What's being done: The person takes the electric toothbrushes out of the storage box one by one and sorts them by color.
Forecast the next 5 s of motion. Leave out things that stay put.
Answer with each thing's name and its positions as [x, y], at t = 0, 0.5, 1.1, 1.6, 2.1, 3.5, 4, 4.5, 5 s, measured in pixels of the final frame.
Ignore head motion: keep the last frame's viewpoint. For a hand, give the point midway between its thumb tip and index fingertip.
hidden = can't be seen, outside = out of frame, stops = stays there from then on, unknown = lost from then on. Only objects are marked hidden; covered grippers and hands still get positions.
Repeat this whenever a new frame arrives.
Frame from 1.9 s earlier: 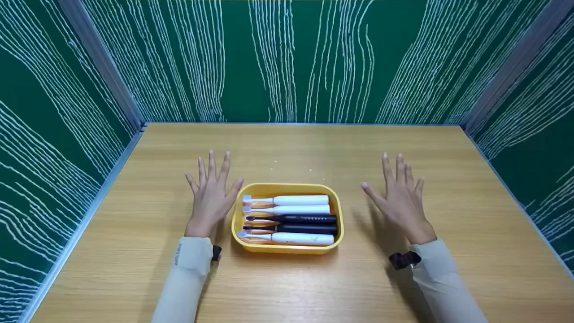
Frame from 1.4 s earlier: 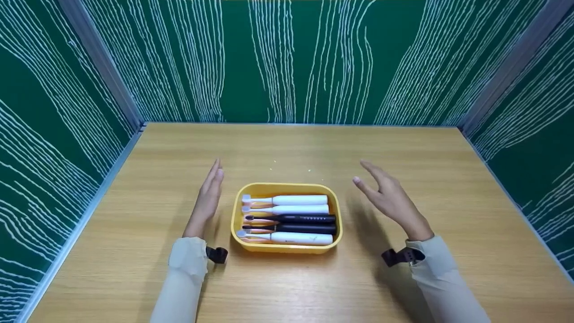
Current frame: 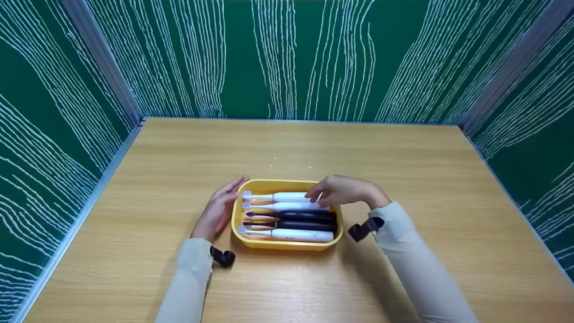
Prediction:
black electric toothbrush: [292, 215] [292, 215] [292, 215] [291, 215] [291, 216] [292, 215] [292, 215] [292, 210] [293, 202]
right hand: [321, 201] [312, 206] [306, 212] [305, 214] [305, 214] [307, 213] [307, 213] [310, 209] [310, 201]

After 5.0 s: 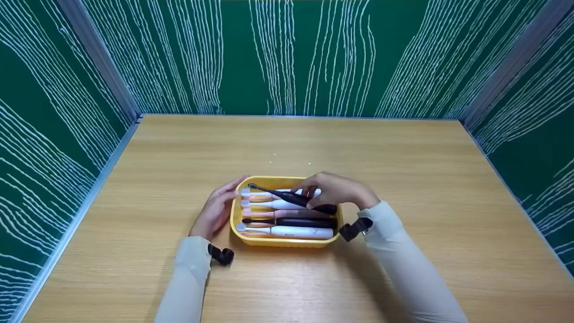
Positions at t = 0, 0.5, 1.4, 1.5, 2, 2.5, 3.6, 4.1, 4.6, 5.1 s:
black electric toothbrush: [292, 198] [294, 185] [311, 154] [315, 150] [330, 140] [332, 142] [334, 147] stops
right hand: [310, 198] [312, 187] [326, 159] [329, 156] [343, 145] [345, 148] [344, 151] stops

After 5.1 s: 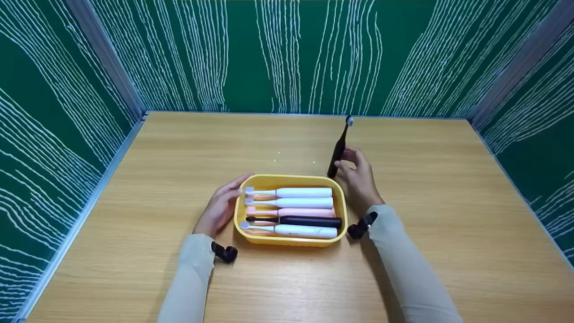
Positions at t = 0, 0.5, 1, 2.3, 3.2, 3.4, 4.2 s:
right hand: [350, 153] [354, 153] [363, 152] [354, 153] [328, 163] [322, 170] [308, 194]

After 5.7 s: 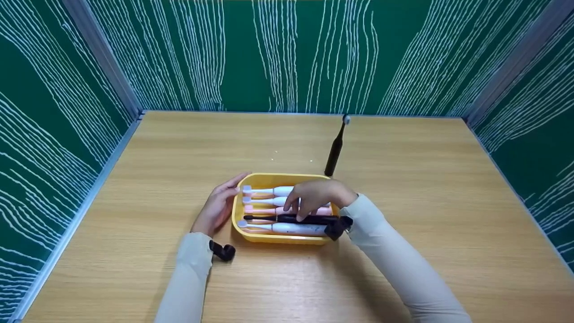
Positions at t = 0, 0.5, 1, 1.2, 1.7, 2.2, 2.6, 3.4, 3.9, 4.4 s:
black electric toothbrush with gold ring: [291, 219] [291, 219] [291, 219] [291, 218] [291, 218] [291, 219] [291, 218] [290, 216] [289, 210] [290, 205]

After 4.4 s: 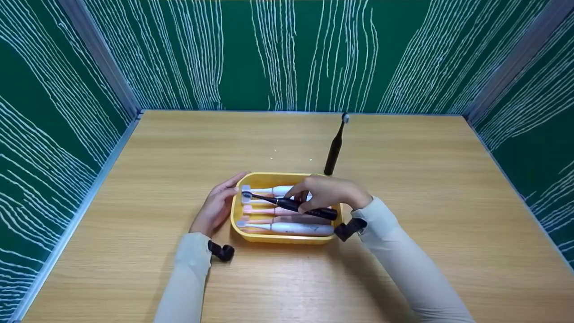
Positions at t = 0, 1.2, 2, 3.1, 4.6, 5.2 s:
black electric toothbrush with gold ring: [290, 205] [293, 186] [302, 173] [331, 145] [351, 143] [351, 143]
right hand: [303, 204] [308, 186] [315, 174] [344, 147] [362, 146] [363, 145]

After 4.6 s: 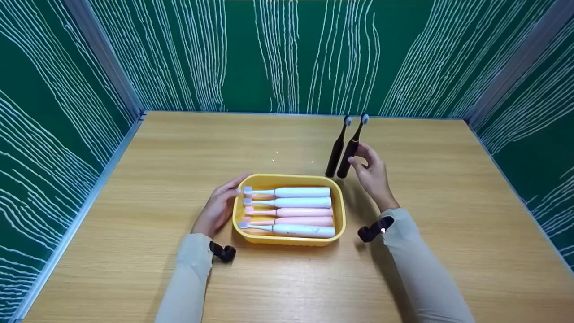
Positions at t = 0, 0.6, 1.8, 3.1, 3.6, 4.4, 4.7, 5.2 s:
right hand: [363, 149] [364, 148] [360, 149] [371, 148] [375, 149] [356, 147] [347, 149] [331, 154]

